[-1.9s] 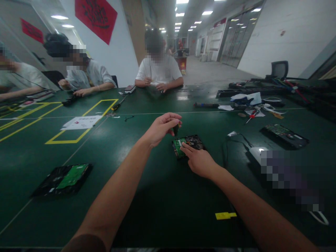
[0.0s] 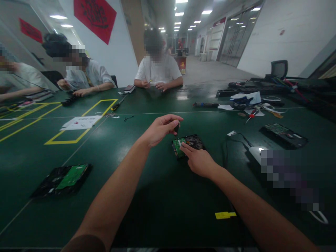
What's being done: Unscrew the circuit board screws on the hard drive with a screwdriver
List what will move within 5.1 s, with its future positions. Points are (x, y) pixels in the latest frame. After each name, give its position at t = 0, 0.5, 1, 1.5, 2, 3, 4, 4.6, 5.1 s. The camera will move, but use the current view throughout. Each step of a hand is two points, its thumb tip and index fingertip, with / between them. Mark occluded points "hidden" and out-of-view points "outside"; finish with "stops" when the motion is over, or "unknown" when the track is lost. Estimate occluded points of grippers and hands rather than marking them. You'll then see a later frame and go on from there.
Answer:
left hand: (179, 122)/(183, 120) (179, 121)/(183, 120) (177, 116)/(181, 120) (178, 121)/(181, 119) (175, 120)/(179, 120) stops

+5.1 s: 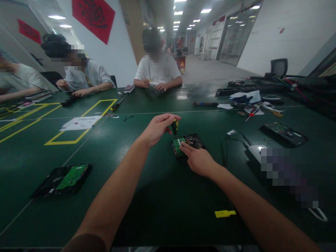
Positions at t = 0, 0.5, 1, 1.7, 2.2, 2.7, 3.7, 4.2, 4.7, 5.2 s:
left hand: (176, 117)/(180, 119) (173, 110)/(180, 120) (179, 122)/(181, 121) (173, 120)/(176, 121) (175, 118)/(179, 122) (178, 121)/(179, 125) (174, 122)/(179, 125) (174, 121)/(179, 126) (176, 124)/(179, 128) (176, 125)/(179, 127)

